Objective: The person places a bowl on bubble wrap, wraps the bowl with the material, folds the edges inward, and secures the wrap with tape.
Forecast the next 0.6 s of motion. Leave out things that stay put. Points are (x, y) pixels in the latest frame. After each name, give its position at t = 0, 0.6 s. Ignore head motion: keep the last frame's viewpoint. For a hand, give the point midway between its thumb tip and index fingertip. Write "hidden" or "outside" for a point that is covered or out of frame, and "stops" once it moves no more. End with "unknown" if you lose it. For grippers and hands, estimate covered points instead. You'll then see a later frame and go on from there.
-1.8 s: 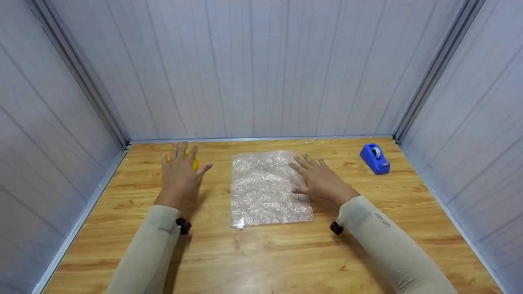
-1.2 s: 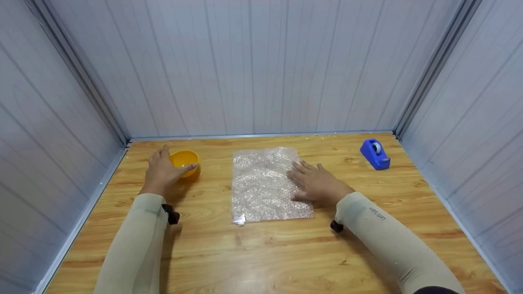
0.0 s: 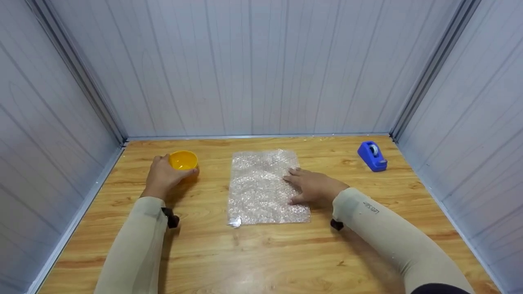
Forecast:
yellow bowl: (183, 163) (213, 160)
left hand: (180, 161) (211, 160)

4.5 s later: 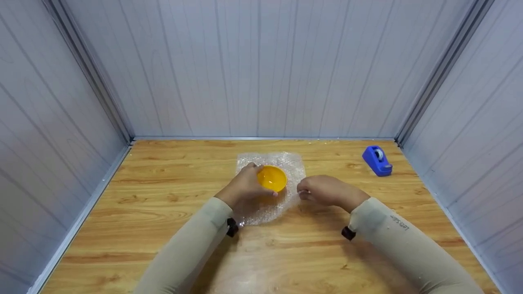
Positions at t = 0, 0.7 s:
left hand: (268, 180) (262, 166)
right hand: (299, 196) (283, 176)

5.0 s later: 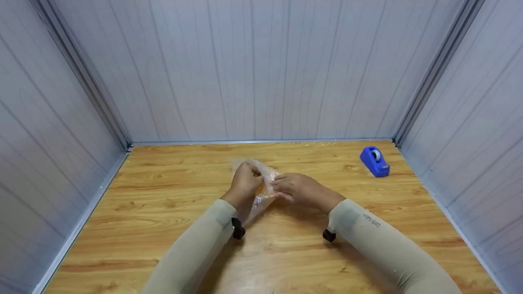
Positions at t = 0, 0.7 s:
left hand: (259, 177) (225, 161)

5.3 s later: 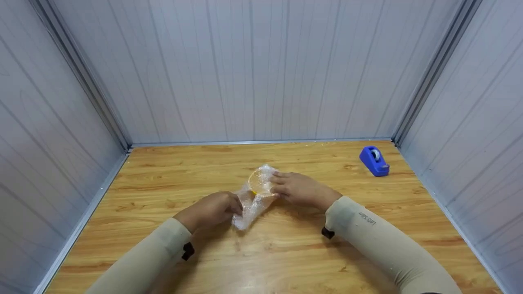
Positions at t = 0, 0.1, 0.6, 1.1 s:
left hand: (236, 213) (237, 213) (238, 211) (244, 189)

